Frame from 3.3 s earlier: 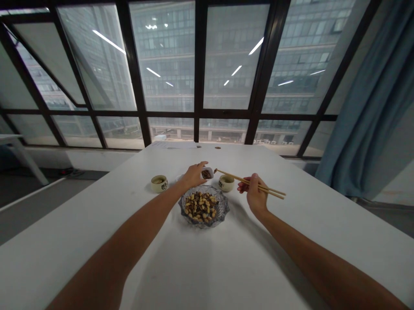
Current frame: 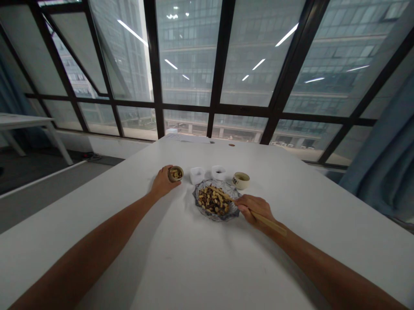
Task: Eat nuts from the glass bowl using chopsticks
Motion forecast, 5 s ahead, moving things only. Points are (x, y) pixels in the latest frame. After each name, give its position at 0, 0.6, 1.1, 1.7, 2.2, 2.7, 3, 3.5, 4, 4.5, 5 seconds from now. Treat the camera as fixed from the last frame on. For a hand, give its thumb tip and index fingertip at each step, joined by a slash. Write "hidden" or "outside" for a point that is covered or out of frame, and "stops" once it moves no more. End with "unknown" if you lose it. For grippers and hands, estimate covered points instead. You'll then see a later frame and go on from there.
pair of wooden chopsticks: (251, 211) (254, 192) (266, 184) (253, 187) (261, 188) (255, 184) (245, 192) (255, 184) (252, 190) (252, 181) (254, 180)
left hand: (179, 182)/(173, 167) (179, 177)/(168, 166) (220, 173)/(214, 159) (222, 179)/(225, 161) (218, 173)/(215, 163) (196, 174)/(197, 170) (194, 177)/(194, 168) (198, 179)/(194, 166) stops
right hand: (238, 207)/(233, 208) (256, 180)/(246, 188) (270, 173)/(258, 181) (246, 180)/(242, 185) (250, 174)/(250, 191) (244, 176)/(243, 189) (238, 182)/(240, 195) (246, 174)/(243, 185) (236, 182)/(235, 191) (253, 169)/(248, 179) (257, 168)/(250, 177)

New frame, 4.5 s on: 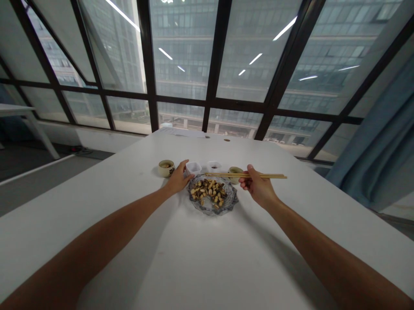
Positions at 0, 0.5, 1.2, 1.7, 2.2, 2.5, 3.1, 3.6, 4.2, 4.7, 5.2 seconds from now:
pair of wooden chopsticks: (246, 176) (249, 174) (283, 166) (286, 168) (285, 168) (248, 186) (240, 184) (245, 182) (249, 182) (250, 177) (254, 174)
left hand: (193, 175)/(189, 161) (193, 176)/(189, 161) (232, 176)/(231, 158) (235, 183)/(242, 164) (230, 175)/(232, 163) (201, 163)/(202, 159) (183, 176)/(187, 173) (184, 176)/(187, 173) (177, 171)/(169, 158) (173, 173)/(165, 158) (174, 173)/(165, 158)
right hand: (248, 164)/(243, 174) (252, 162)/(244, 172) (284, 153)/(275, 164) (284, 156)/(274, 168) (284, 150)/(271, 169) (239, 175)/(241, 188) (233, 176)/(235, 186) (234, 173)/(235, 184) (239, 173)/(239, 183) (245, 167)/(242, 178) (251, 162)/(246, 172)

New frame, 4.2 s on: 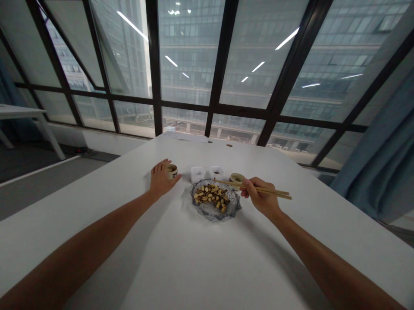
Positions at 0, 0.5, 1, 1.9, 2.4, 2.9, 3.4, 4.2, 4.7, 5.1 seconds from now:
pair of wooden chopsticks: (252, 189) (253, 184) (257, 180) (260, 184) (265, 179) (253, 183) (252, 183) (245, 194) (257, 203) (260, 186)
left hand: (180, 175)/(173, 162) (176, 177)/(169, 162) (177, 177)/(169, 162) (217, 177)/(221, 161) (216, 175)/(215, 161) (202, 170)/(199, 162) (175, 172)/(167, 161) (178, 178)/(170, 165) (178, 179)/(170, 165) (177, 181)/(171, 166)
right hand: (242, 179)/(242, 189) (248, 174)/(245, 184) (254, 169)/(249, 178) (252, 175)/(248, 182) (257, 165)/(252, 181) (243, 171)/(245, 187) (253, 170)/(249, 182) (247, 180)/(245, 192) (243, 190)/(242, 202) (259, 173)/(249, 183)

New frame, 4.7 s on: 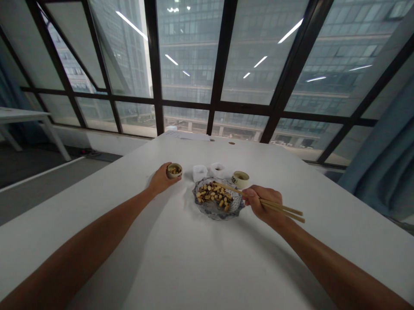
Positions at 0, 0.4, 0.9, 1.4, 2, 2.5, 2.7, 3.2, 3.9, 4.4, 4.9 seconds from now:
pair of wooden chopsticks: (261, 201) (264, 184) (269, 179) (267, 179) (266, 175) (254, 176) (245, 192) (256, 181) (248, 179) (247, 181) (254, 185)
left hand: (180, 177)/(172, 164) (179, 180)/(173, 165) (185, 172)/(174, 160) (220, 174)/(217, 157) (218, 174)/(217, 161) (193, 171)/(192, 165) (187, 172)/(186, 167) (184, 174)/(182, 166) (183, 174)/(181, 166) (184, 174)/(181, 166) (181, 172)/(174, 161)
right hand: (246, 188)/(245, 200) (262, 170)/(253, 181) (272, 165)/(263, 176) (269, 168)/(259, 176) (256, 159)/(257, 179) (242, 165)/(241, 180) (229, 182)/(237, 194) (246, 168)/(244, 182) (240, 168)/(238, 180) (238, 171)/(237, 182) (258, 173)/(250, 183)

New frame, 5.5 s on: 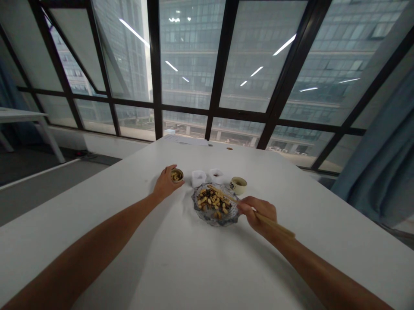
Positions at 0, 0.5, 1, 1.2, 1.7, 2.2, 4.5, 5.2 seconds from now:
pair of wooden chopsticks: (254, 212) (254, 196) (263, 185) (261, 183) (250, 182) (247, 193) (257, 204) (244, 183)
left hand: (182, 181)/(176, 167) (183, 181)/(177, 167) (206, 174)/(201, 161) (221, 178)/(216, 162) (219, 182)/(220, 163) (209, 174)/(208, 165) (180, 181)/(171, 170) (182, 187)/(177, 170)
right hand: (240, 203)/(238, 208) (256, 183)/(247, 193) (264, 173)/(255, 182) (261, 171)/(253, 180) (242, 174)/(241, 183) (237, 182)/(241, 196) (263, 191)/(252, 201) (243, 168)/(234, 180)

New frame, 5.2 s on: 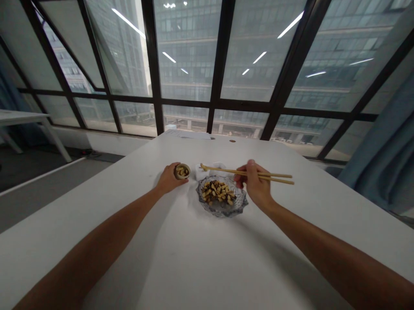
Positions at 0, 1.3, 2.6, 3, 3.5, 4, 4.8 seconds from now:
pair of wooden chopsticks: (248, 174) (245, 176) (262, 180) (266, 180) (270, 173) (274, 172) (260, 171)
left hand: (186, 181)/(180, 165) (187, 180)/(180, 165) (186, 180)/(180, 164) (185, 181)/(181, 165) (184, 175)/(174, 163) (220, 171)/(215, 156) (222, 174)/(221, 156)
right hand: (248, 159)/(238, 172) (237, 165)/(237, 178) (260, 167)/(252, 178) (259, 168)/(252, 180) (272, 158)/(262, 170) (277, 158)/(266, 169) (253, 163)/(250, 171)

